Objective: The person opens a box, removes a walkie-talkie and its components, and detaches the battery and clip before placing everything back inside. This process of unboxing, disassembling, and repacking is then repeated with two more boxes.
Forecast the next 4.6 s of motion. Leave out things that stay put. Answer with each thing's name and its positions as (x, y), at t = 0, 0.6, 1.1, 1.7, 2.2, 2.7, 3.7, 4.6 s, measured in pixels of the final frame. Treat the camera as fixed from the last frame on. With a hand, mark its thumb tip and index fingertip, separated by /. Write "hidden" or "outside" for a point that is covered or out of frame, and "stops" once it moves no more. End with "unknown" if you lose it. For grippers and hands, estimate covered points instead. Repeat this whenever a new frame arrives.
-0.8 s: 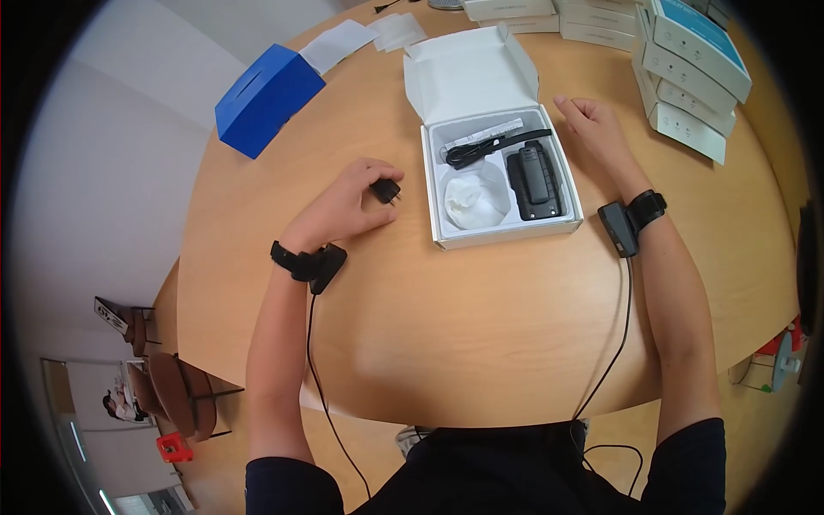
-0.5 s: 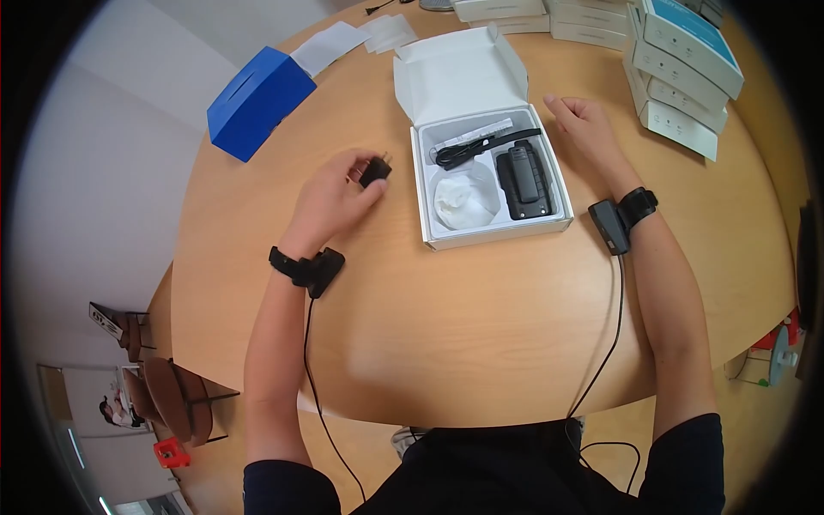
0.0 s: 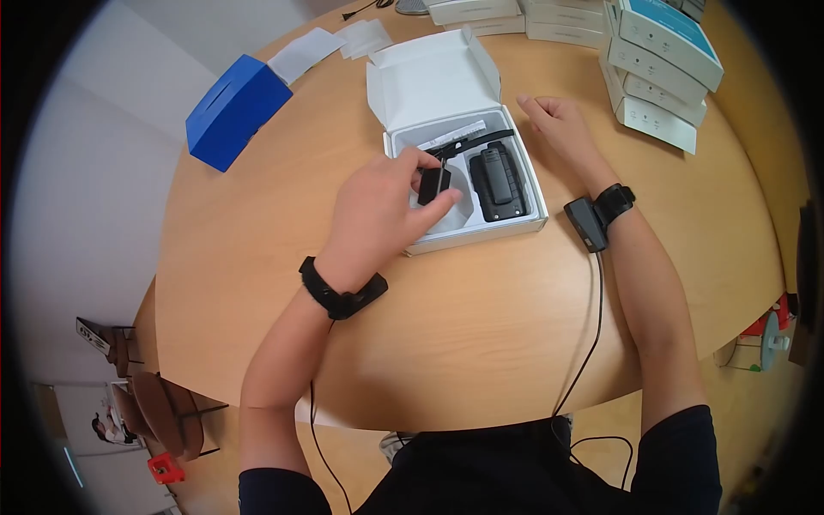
black power adapter plug: (434, 185) (447, 205) (447, 205) (447, 205) (447, 205) (447, 205) hidden hidden
white walkie-talkie box with teal lid: (466, 176) (466, 176) (466, 176) (466, 176) (457, 167) (453, 164) (455, 175) (465, 137)
left hand: (450, 197)/(431, 169) (413, 166)/(409, 148) (400, 157)/(394, 134) (399, 157)/(394, 133) (395, 144)/(396, 122) (362, 110)/(365, 103) (385, 154)/(392, 135) (426, 181)/(398, 105)
right hand: (521, 99)/(539, 130) (520, 98)/(541, 131) (507, 101)/(507, 113) (510, 87)/(513, 94) (492, 68)/(491, 91) (496, 70)/(489, 86) (504, 114)/(491, 108) (512, 84)/(495, 104)

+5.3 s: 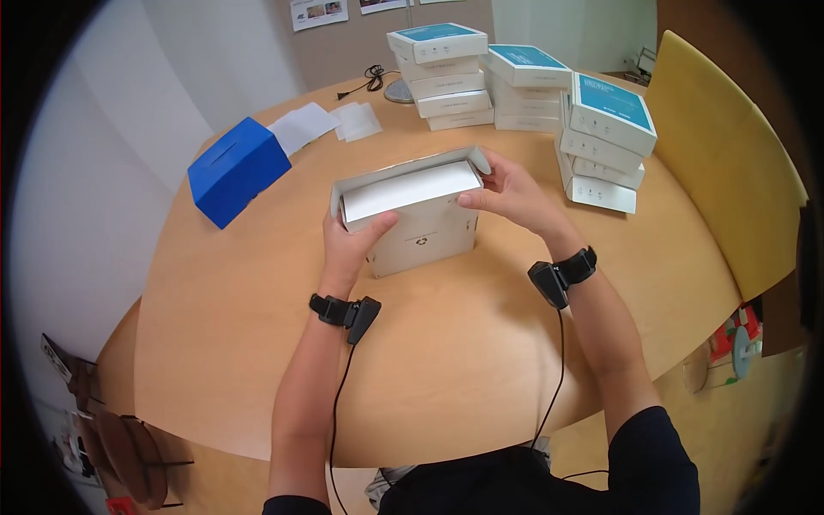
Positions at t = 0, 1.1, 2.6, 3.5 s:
left hand: (396, 214)/(369, 182) (393, 213)/(372, 184) (337, 168)/(358, 170) (342, 161)/(359, 170)
right hand: (460, 200)/(450, 157) (475, 168)/(454, 156) (457, 191)/(441, 157) (457, 188)/(441, 155)

